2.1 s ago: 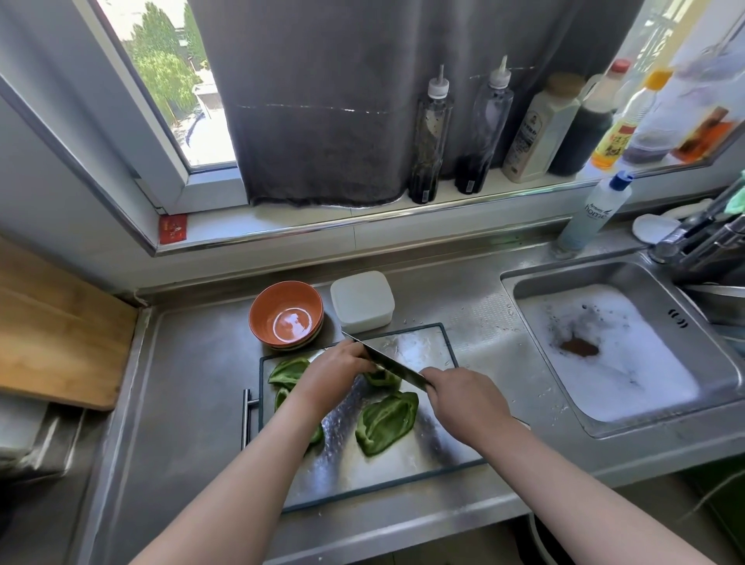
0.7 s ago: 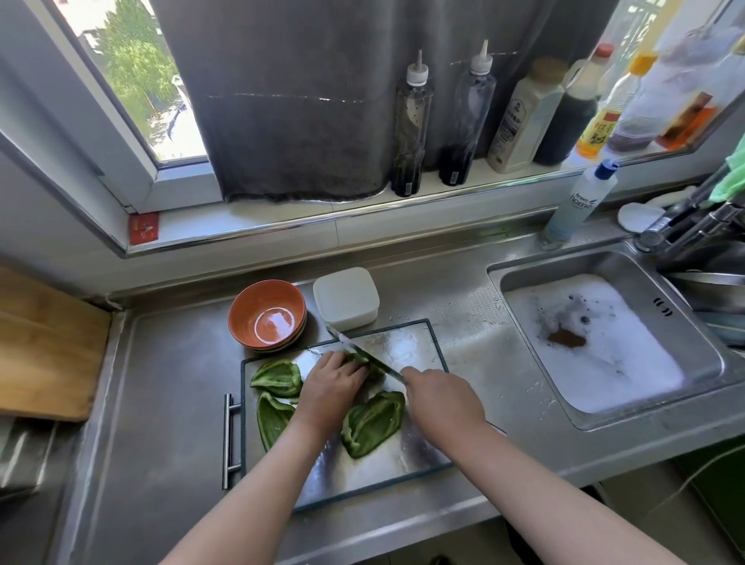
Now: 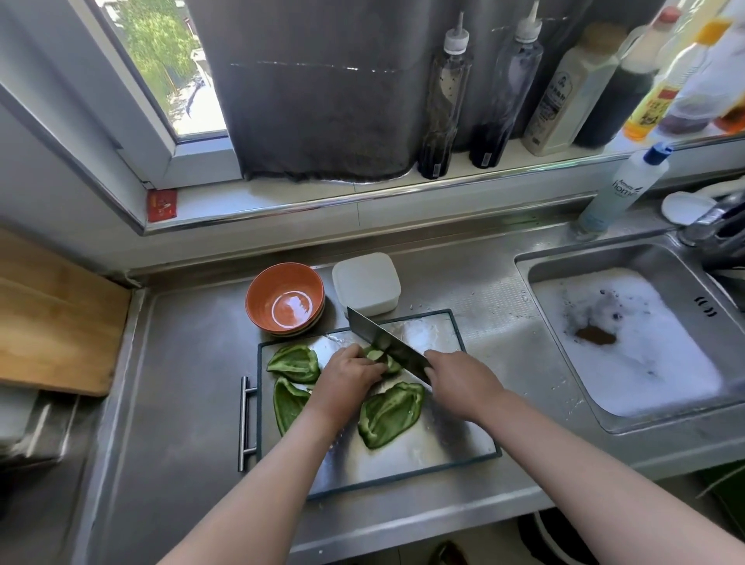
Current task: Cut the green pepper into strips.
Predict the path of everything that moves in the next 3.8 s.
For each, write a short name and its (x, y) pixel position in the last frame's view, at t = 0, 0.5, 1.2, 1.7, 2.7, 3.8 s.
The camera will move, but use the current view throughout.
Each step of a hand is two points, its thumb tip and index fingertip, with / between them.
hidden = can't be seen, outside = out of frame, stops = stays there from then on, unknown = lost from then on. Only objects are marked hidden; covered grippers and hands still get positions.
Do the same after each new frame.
steel cleaver: (393, 346) (397, 347) (428, 350) (453, 352) (434, 360) (432, 402)
pointed green pepper piece: (383, 362) (375, 365) (363, 375) (379, 381) (372, 367) (376, 380)
broad green pepper piece: (390, 414) (390, 414) (369, 459) (378, 474) stops
left hand: (378, 382)/(384, 376) (363, 397)/(376, 378) (354, 416)/(357, 407) (364, 383)/(358, 362) (359, 363)/(347, 345) (369, 384)/(362, 348)
right hand: (431, 367)/(435, 374) (434, 365)/(439, 375) (463, 373)/(461, 386) (482, 384)/(480, 399) (466, 389)/(464, 404) (463, 423)/(471, 446)

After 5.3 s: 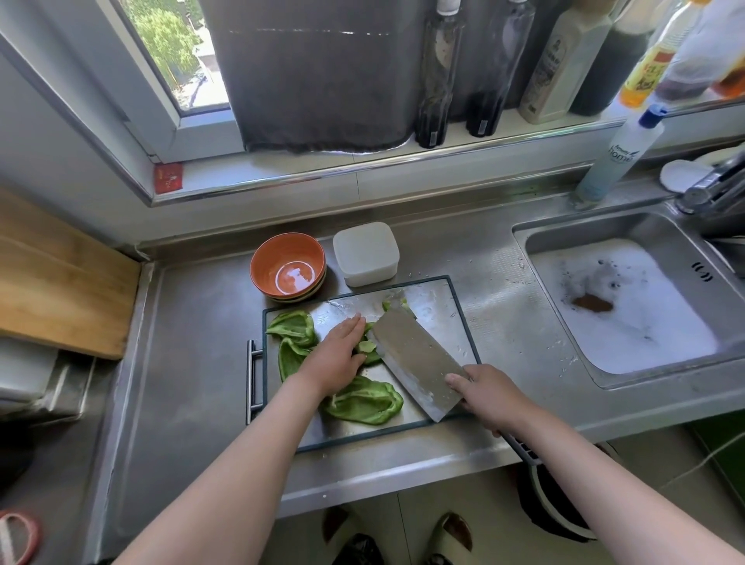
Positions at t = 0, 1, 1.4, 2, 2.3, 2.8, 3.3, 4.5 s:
steel cleaver: (421, 365) (451, 349) (451, 349) (449, 345) (452, 349) (450, 347) (450, 353) (445, 328)
pointed green pepper piece: (369, 348) (399, 340) (404, 338) (405, 335) (403, 337) (398, 336) stops
left hand: (364, 352)/(361, 315) (393, 351)/(393, 322) (399, 347)/(395, 328) (406, 346)/(395, 325) (395, 344)/(391, 315) (389, 356)/(379, 341) (387, 349)/(383, 323) (376, 326)/(380, 326)
right hand: (449, 373)/(463, 396) (480, 361)/(493, 386) (480, 366)/(485, 390) (476, 365)/(481, 388) (483, 366)/(491, 389) (483, 358)/(493, 382) (484, 359)/(490, 380) (473, 341)/(481, 367)

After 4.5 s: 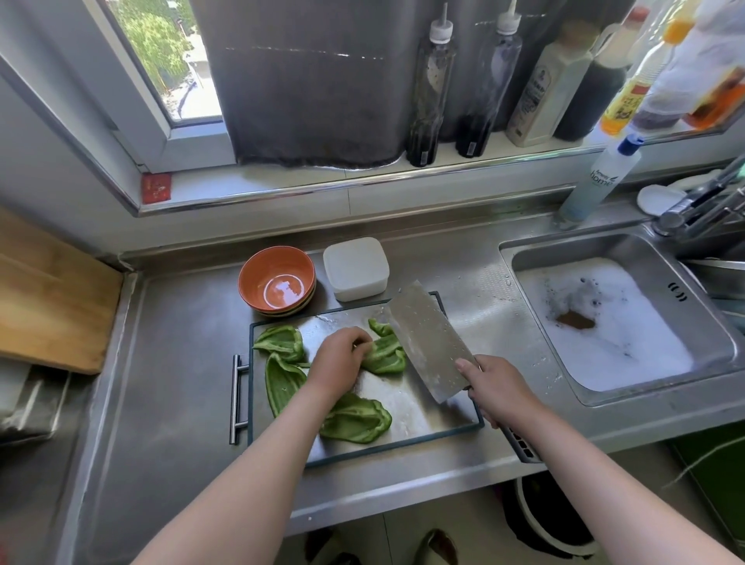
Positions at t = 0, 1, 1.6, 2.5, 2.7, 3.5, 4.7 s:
steel cleaver: (434, 346) (430, 339) (417, 331) (397, 325) (391, 322) (386, 323) (414, 331)
left hand: (365, 343)/(369, 342) (373, 326)/(376, 315) (380, 333)/(385, 330) (376, 331)/(383, 329) (376, 331)/(382, 329) (346, 341)/(355, 339) (288, 287)/(301, 281)
right hand: (461, 359)/(469, 385) (454, 355)/(460, 377) (446, 339)/(454, 358) (429, 325)/(436, 331) (424, 324)/(431, 332) (419, 326)/(416, 327) (454, 347)/(446, 346)

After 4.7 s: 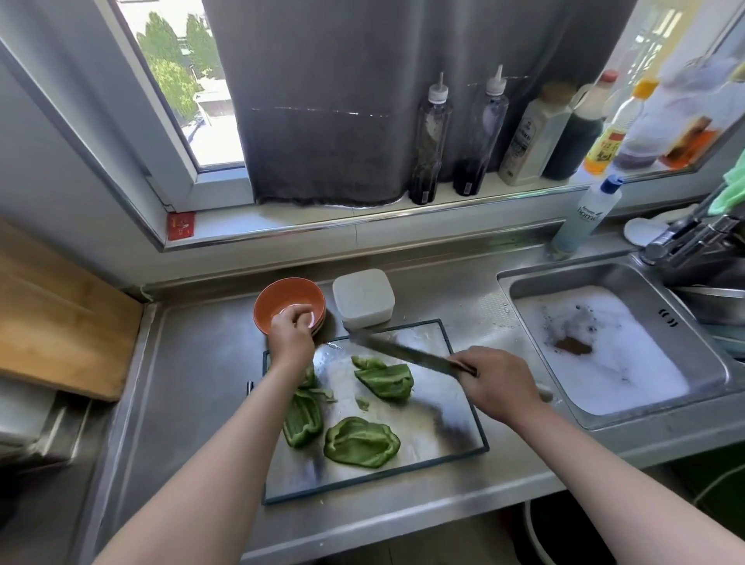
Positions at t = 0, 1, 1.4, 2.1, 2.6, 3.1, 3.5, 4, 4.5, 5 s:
pale pepper pith scraps: (325, 396) (325, 396) (325, 396) (326, 396) (300, 364) (289, 371) (291, 373) (294, 375) (445, 371) (675, 512)
green pepper trimmings: (362, 404) (362, 404) (357, 397) (351, 392) (333, 395) (330, 409) (335, 404) (397, 394) (472, 382) (712, 520)
left hand: (303, 316)/(314, 310) (332, 358)/(339, 349) (306, 413)/(314, 386) (317, 393)/(318, 390) (303, 364)/(302, 362) (281, 371)/(300, 355) (307, 375)/(313, 376) (288, 377)/(300, 368) (449, 359)/(454, 356) (684, 500)/(684, 498)
right hand: (457, 372)/(450, 370) (443, 390)/(446, 392) (367, 398)/(350, 390) (352, 386)/(345, 384) (337, 395)/(327, 393) (327, 401)/(329, 405) (335, 399)/(336, 391) (328, 404)/(330, 406) (461, 370)/(450, 370) (730, 519)/(702, 496)

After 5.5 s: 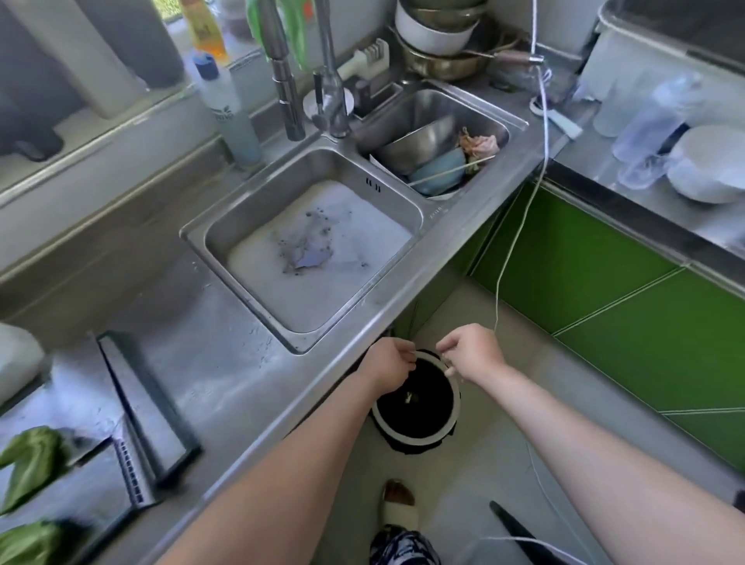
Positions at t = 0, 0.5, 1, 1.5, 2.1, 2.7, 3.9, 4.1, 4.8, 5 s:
pointed green pepper piece: (33, 471) (33, 471) (33, 471) (2, 481) outside outside (23, 483) (33, 493) (13, 490) (38, 480)
small green pepper sliver: (12, 452) (12, 452) (12, 452) (12, 452) outside outside outside outside outside outside
left hand: (399, 369)/(408, 350) (408, 361)/(417, 351) (164, 363)/(184, 350) outside outside outside outside/(4, 493) (5, 532)/(15, 483) outside outside/(15, 451)
right hand: (454, 355)/(438, 353) (444, 367)/(437, 359) (191, 358)/(177, 345) (7, 454)/(9, 416) outside outside (17, 428)/(26, 430) (1, 451)/outside (54, 405)/(53, 398) (96, 445)/(103, 407)

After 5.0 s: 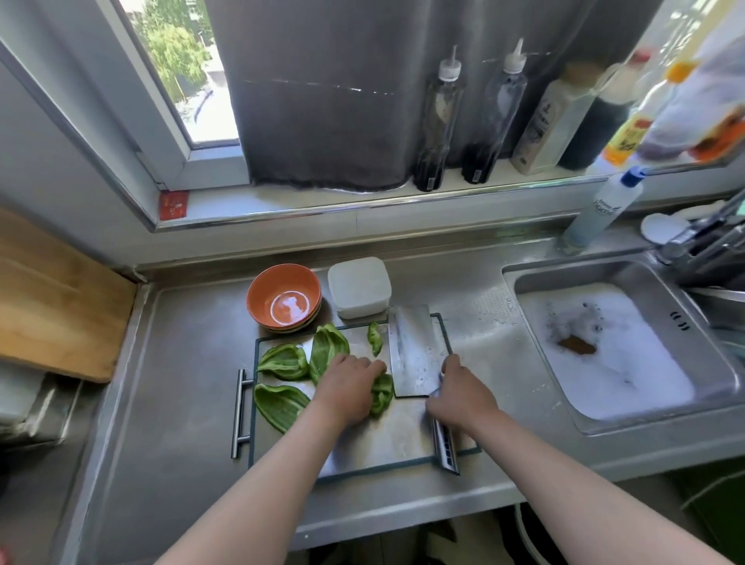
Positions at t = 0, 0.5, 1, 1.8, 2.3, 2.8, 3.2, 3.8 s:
steel cleaver: (416, 354) (431, 353) (411, 369) (411, 368) (400, 369) (399, 377) (397, 380) (400, 383)
pointed green pepper piece: (381, 393) (384, 425) (387, 424) (399, 400) (401, 397) (402, 391) (404, 390) (405, 396)
left hand: (364, 386)/(381, 364) (368, 397)/(356, 395) (367, 441)/(383, 426) (389, 423)/(398, 401) (385, 425)/(400, 400) (385, 406)/(393, 396) stops
right hand: (436, 400)/(444, 374) (453, 394)/(462, 387) (448, 406)/(455, 402) (451, 395)/(438, 390) (444, 399)/(431, 388) (445, 401)/(435, 395) (446, 401)/(441, 401) (454, 402)/(445, 402)

